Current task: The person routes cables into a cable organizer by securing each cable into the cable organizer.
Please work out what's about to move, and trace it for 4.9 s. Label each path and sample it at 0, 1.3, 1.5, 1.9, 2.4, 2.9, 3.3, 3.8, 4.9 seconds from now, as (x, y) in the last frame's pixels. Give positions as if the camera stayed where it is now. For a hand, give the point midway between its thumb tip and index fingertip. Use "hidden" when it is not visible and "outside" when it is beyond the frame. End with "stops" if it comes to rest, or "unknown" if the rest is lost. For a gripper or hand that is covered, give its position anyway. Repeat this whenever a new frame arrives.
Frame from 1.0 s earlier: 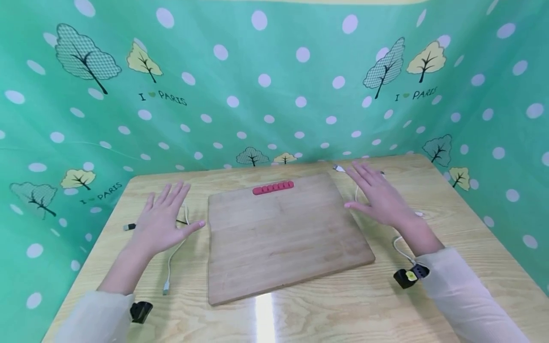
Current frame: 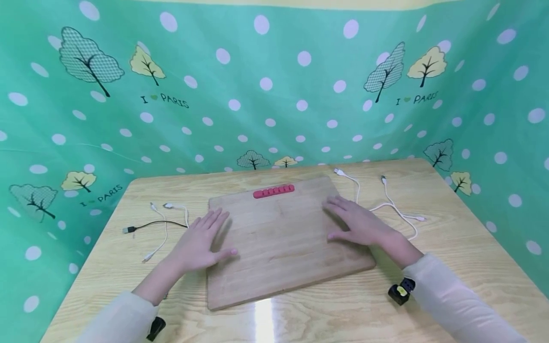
left hand: (227, 232) (238, 243) (238, 243) unknown
right hand: (323, 221) (320, 227) (319, 227) (320, 228) (319, 230) (319, 232) (320, 233) (320, 230) (321, 226)

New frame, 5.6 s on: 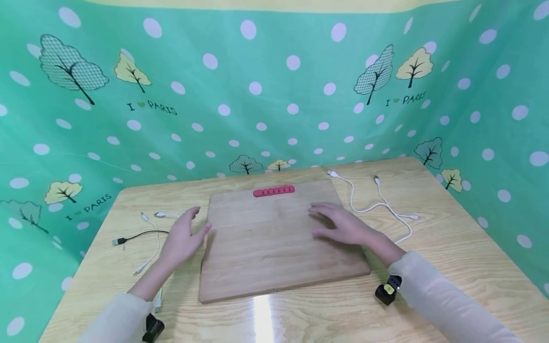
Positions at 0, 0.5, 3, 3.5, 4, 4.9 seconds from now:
white USB cable: (161, 291) (161, 291) (183, 252) (185, 252) (190, 249) (206, 241)
left hand: (198, 216) (179, 209) (173, 209) (177, 208) (182, 207) (194, 201)
right hand: (308, 222) (299, 221) (240, 231) (227, 234) (212, 239) (200, 240)

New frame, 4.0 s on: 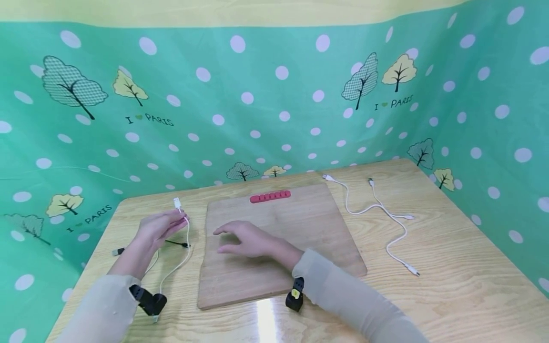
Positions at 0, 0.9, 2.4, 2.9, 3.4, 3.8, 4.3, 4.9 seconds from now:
white USB cable: (188, 254) (203, 246) (238, 238) (249, 237) (251, 234) (258, 235) (263, 234) (263, 234)
left hand: (180, 214) (191, 207) (218, 188) (235, 185) (240, 185) (244, 186) (248, 186) (250, 186)
right hand: (209, 243) (197, 245) (232, 240) (243, 244) (247, 253) (255, 252) (260, 249) (261, 248)

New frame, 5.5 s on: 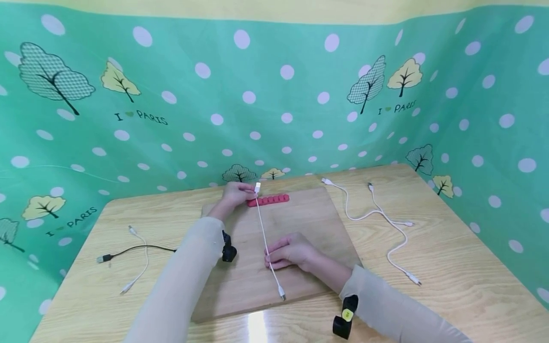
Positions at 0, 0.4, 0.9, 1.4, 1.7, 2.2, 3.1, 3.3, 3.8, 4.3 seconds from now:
white USB cable: (265, 242) (262, 242) (263, 242) (265, 242) (264, 247) (258, 252) (256, 257) stops
left hand: (252, 192) (252, 194) (253, 193) (252, 194) (253, 194) (253, 195) (235, 194) (228, 197) (204, 206) (169, 214)
right hand: (261, 260) (258, 261) (260, 258) (261, 259) (260, 266) (253, 269) (267, 247) (268, 244) (262, 240) (256, 241)

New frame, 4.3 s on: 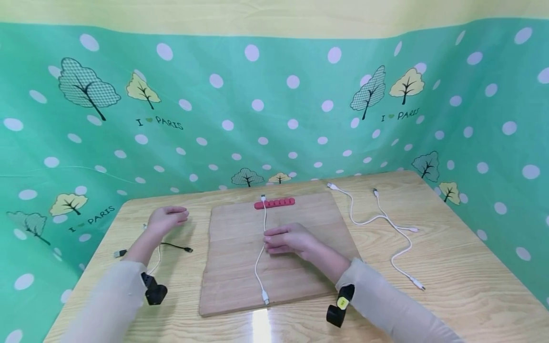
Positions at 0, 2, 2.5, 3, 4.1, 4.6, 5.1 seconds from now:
black USB cable: (163, 243) hidden (163, 233) (173, 222) (181, 212) (186, 208) (200, 210)

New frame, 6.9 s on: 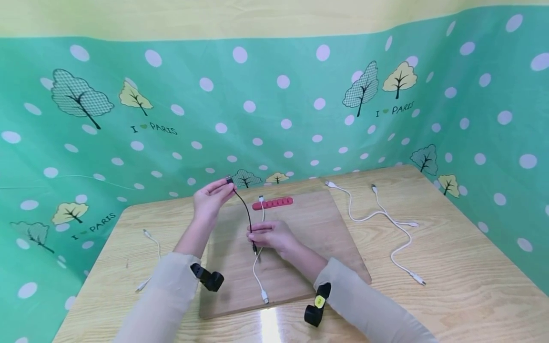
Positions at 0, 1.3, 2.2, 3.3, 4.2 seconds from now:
black USB cable: (248, 212) (270, 216) (272, 221) (270, 223) (269, 217)
left hand: (227, 182) (258, 188) (265, 195) (252, 193) (211, 205)
right hand: (245, 234) (269, 236) (271, 237) (267, 235) (262, 228)

